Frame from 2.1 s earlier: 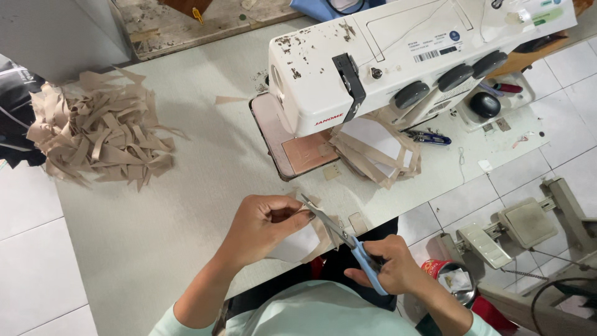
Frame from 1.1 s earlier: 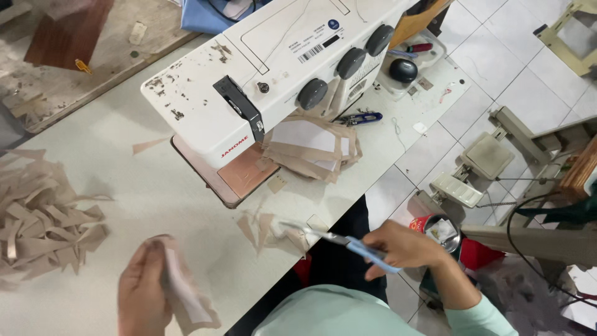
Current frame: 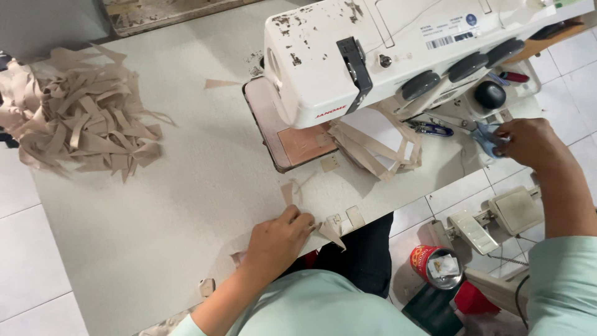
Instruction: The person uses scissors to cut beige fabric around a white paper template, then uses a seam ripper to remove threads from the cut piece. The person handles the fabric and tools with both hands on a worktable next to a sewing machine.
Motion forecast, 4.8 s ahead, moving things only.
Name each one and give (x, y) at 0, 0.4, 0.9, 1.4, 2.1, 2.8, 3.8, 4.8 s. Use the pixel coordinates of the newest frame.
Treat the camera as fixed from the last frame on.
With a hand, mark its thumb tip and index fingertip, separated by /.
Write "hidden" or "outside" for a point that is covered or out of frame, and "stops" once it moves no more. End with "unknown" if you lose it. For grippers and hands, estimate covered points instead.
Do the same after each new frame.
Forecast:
dark blue thread snips: (431, 129) (431, 129) (443, 141) (466, 182) (208, 183) (132, 171) (147, 144) (303, 156)
beige fabric piece with white template: (240, 258) (240, 258) (240, 258) (212, 265) (170, 277) (157, 282) (185, 244) (229, 125)
triangular beige fabric scrap: (329, 233) (216, 176) (182, 181) (182, 181) (182, 181) hidden hidden hidden
triangular beige fabric scrap: (288, 193) (288, 193) (284, 163) (276, 155) (234, 126) hidden hidden hidden
triangular beige fabric scrap: (218, 84) (218, 84) (218, 84) (219, 83) (183, 115) hidden hidden hidden
left hand: (310, 231)/(307, 232) (191, 178)/(192, 178) (266, 199)/(267, 175) (247, 116)/(236, 85) (145, 237)/(164, 220) (148, 233)/(165, 229) (190, 265)/(190, 226) (261, 154)/(257, 149)
right hand: (498, 153)/(494, 142) (497, 134)/(491, 122) (449, 157)/(446, 148) (466, 195)/(473, 188) (225, 188)/(205, 159) (150, 168)/(141, 165) (130, 159)/(126, 172) (287, 167)/(282, 154)

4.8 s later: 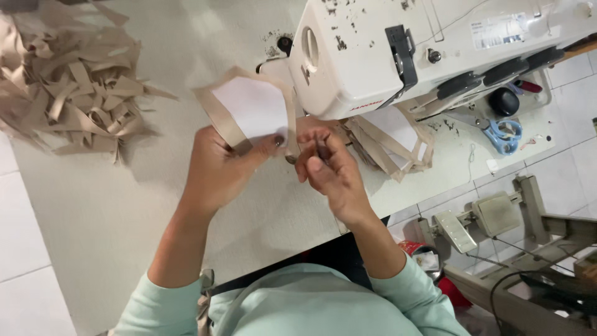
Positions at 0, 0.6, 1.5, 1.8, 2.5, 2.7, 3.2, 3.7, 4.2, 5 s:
dark blue thread snips: (322, 149) (309, 162) (303, 163) (302, 163) (303, 165) (305, 164) (300, 169) (301, 168) (316, 179) (334, 175)
beige fabric piece with white template: (252, 110) (250, 113) (250, 120) (250, 122) (251, 122) (249, 124) (254, 123) (253, 124) (252, 126) (275, 192)
left hand: (284, 144)/(278, 139) (280, 157)/(264, 156) (278, 158)/(265, 162) (278, 160)/(263, 164) (278, 163)/(261, 166) (274, 163)/(263, 159) (280, 166)/(259, 173) (279, 166)/(264, 165) (277, 174)/(261, 172) (295, 176)/(287, 183)
right hand: (311, 162)/(301, 146) (306, 167)/(293, 171) (302, 168)/(291, 177) (302, 170)/(290, 176) (297, 169)/(302, 188) (305, 172)/(299, 184) (299, 175)/(293, 187) (297, 173)/(295, 187) (295, 181)/(301, 197) (303, 182)/(309, 182)

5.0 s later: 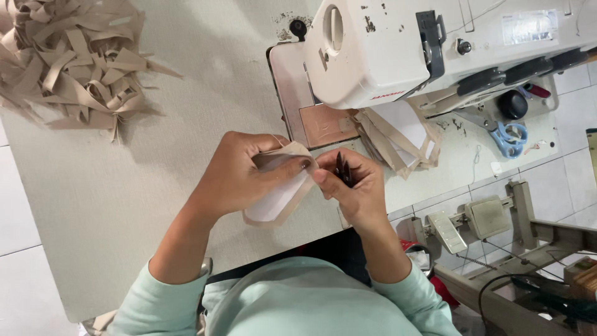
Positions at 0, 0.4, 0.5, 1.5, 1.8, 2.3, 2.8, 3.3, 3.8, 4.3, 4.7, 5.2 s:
dark blue thread snips: (343, 170) (364, 151) (357, 149) (323, 161) (322, 159) (322, 161) (323, 162) (323, 165) (329, 171) (365, 167) (365, 161) (362, 175)
beige fabric piece with white template: (280, 185) (320, 138) (318, 138) (275, 121) (278, 124) (278, 126) (282, 131) (283, 133) (286, 131) (316, 169) (340, 164) (334, 168)
left hand: (304, 169)/(295, 176) (271, 142)/(260, 147) (304, 168)/(312, 206) (293, 142)/(301, 133) (293, 152)/(296, 133) (299, 150)/(303, 140) (307, 166)/(313, 148) (308, 170)/(314, 145) (301, 173)/(295, 130) (296, 212)/(303, 197) (346, 194)/(344, 157) (327, 175)/(331, 159)
right hand: (311, 175)/(317, 175) (334, 148)/(335, 163) (332, 146)/(331, 162) (328, 164)/(311, 176) (325, 163)/(309, 180) (324, 162)/(310, 183) (325, 165)/(314, 183) (324, 166)/(317, 187) (323, 179)/(321, 194) (332, 180)/(341, 189) (320, 173)/(342, 175) (335, 160)/(346, 159)

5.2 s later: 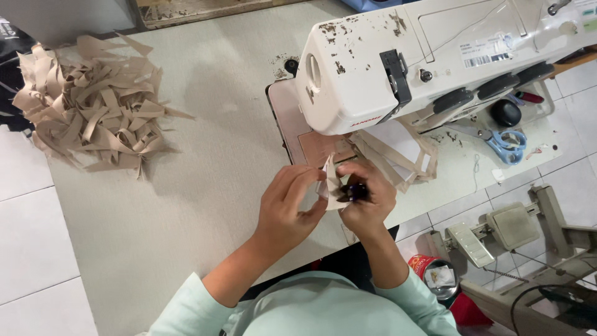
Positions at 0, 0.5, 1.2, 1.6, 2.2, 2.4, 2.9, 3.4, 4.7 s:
dark blue thread snips: (356, 191) (350, 201) (354, 201) (360, 197) (357, 200) (370, 186) (367, 188) (360, 181) (367, 173)
beige fabric piece with white template: (330, 187) (329, 190) (329, 199) (327, 195) (328, 197) (338, 205) (338, 217) (332, 212) (333, 207)
left hand: (324, 193)/(325, 179) (329, 195)/(330, 195) (330, 193)/(328, 177) (324, 188)/(320, 172) (330, 194)/(325, 181) (340, 209)/(339, 200) (335, 197)/(340, 209) (331, 177)/(336, 208) (336, 195)/(332, 210)
right hand: (331, 179)/(340, 178) (325, 185)/(333, 175) (326, 186)/(333, 184) (343, 189)/(342, 182) (339, 188)/(337, 186) (342, 199)/(340, 192) (345, 208)/(352, 204) (333, 196)/(338, 192) (353, 177)/(346, 180)

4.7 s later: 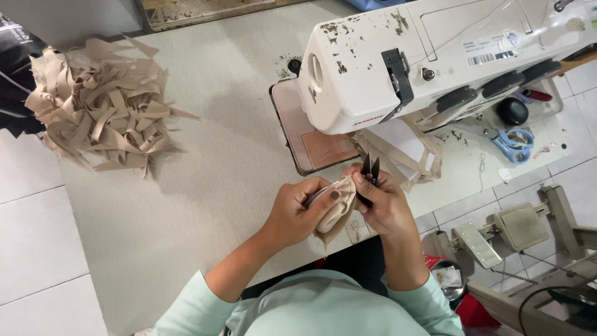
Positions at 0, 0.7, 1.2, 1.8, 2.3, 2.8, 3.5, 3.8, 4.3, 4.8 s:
dark blue thread snips: (369, 174) (369, 179) (375, 184) (370, 192) (372, 192) (385, 193) (370, 216) (358, 176) (368, 183) (391, 193)
beige fabric piece with white template: (335, 207) (341, 208) (339, 210) (336, 218) (338, 219) (326, 194) (325, 194) (334, 208) (336, 209) (327, 193)
left hand: (338, 195)/(334, 210) (342, 206)/(351, 199) (340, 210)/(346, 205) (335, 221)/(344, 216) (341, 230)/(348, 221) (340, 201)/(331, 186) (336, 198)/(325, 188) (345, 210)/(343, 190) (349, 221)/(355, 211) (345, 208)/(342, 200)
right hand: (355, 178)/(348, 180) (347, 174)/(341, 183) (354, 175)/(347, 190) (348, 182)/(344, 196) (350, 180)/(345, 196) (359, 186)/(356, 181) (336, 210)/(343, 215) (346, 181)/(337, 173) (348, 186)/(345, 188) (368, 195)/(360, 189)

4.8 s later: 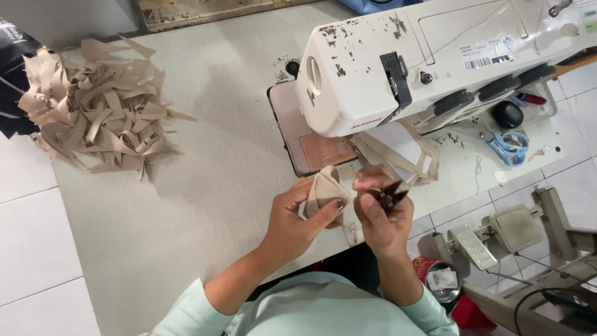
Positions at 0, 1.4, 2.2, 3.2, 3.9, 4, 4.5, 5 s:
dark blue thread snips: (390, 196) (381, 212) (375, 209) (373, 208) (350, 229) (346, 233) (359, 225) (353, 246)
beige fabric piece with white template: (326, 196) (338, 204) (335, 211) (334, 184) (324, 203) (323, 206) (328, 210) (326, 219)
left hand: (344, 211)/(341, 202) (330, 201)/(320, 202) (334, 204)/(336, 204) (332, 198)/(326, 175) (315, 190)/(325, 180) (327, 191)/(332, 181) (329, 197)/(332, 194) (325, 200)/(327, 195)
right hand: (367, 198)/(359, 191) (364, 202)/(361, 207) (351, 198)/(351, 200) (355, 200)/(352, 195) (324, 223)/(338, 203) (321, 215)/(329, 210) (336, 214)/(343, 201) (331, 225)/(334, 216)

